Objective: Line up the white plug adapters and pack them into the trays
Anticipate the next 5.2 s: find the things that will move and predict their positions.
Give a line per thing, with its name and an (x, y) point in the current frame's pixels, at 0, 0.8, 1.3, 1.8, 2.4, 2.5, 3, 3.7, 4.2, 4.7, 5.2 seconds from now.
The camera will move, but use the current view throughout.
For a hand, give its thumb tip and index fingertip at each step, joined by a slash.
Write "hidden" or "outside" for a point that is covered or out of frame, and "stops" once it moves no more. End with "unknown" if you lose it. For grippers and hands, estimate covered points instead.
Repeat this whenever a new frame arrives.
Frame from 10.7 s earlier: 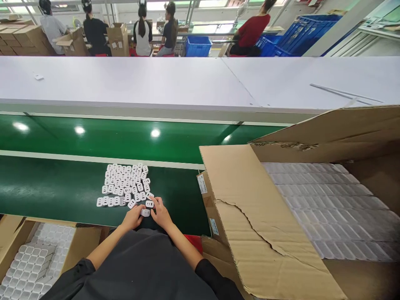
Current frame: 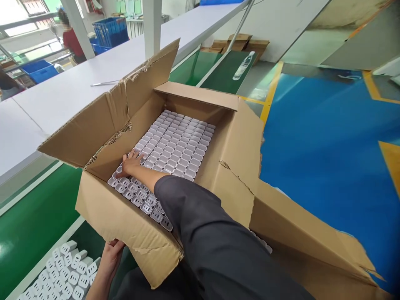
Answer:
row of white plug adapters: (128, 172) (125, 172) hidden hidden (113, 251) (114, 246) (116, 240) (127, 243) (125, 242) (124, 245) (130, 250)
left hand: (126, 236)/(125, 234) (127, 235)/(129, 229) (125, 243)/(131, 237) outside (113, 265)/(105, 242) (115, 259)/(109, 238) (114, 249)/(111, 235) (97, 256)/(96, 235) (95, 247)/(92, 242) (109, 260)/(106, 233) (127, 261)/(126, 247)

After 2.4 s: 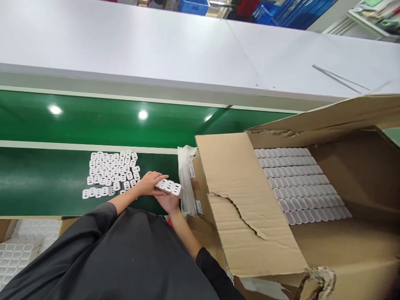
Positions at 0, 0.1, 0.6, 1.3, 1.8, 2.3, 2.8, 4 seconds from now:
row of white plug adapters: (168, 187) (167, 184) (163, 181) (165, 190) (165, 188) (165, 189) (164, 196) (156, 185)
left hand: (165, 194)/(167, 177) (165, 192)/(166, 176) (159, 184)/(161, 175) (148, 176)/(155, 165) (146, 169)/(145, 164) (158, 187)/(169, 172) (164, 200)/(167, 192) (148, 183)/(154, 176)
right hand: (172, 186)/(164, 181) (171, 184)/(164, 179) (166, 180)/(157, 177) (167, 191)/(163, 190) (167, 191)/(163, 188) (166, 192)/(161, 190) (167, 196)/(163, 197) (154, 189)/(157, 180)

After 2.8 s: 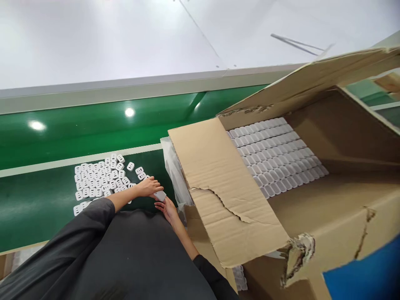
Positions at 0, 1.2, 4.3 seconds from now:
row of white plug adapters: (159, 194) (148, 185) hidden
left hand: (158, 199)/(160, 190) (140, 185)/(144, 176) (165, 203)/(168, 202)
right hand: (161, 194)/(158, 195) (146, 189)/(149, 180) unknown

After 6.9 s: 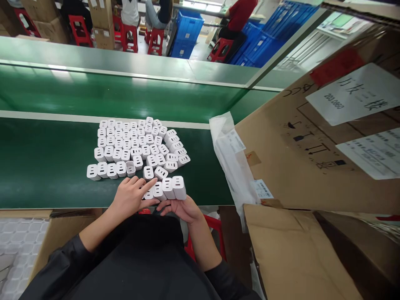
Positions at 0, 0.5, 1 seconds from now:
row of white plug adapters: (162, 189) (180, 188) (176, 193)
left hand: (158, 199)/(156, 180) (139, 191)/(136, 178) (150, 209)/(147, 190)
right hand: (173, 188)/(160, 191) (179, 188)/(172, 188) (178, 192)/(167, 187)

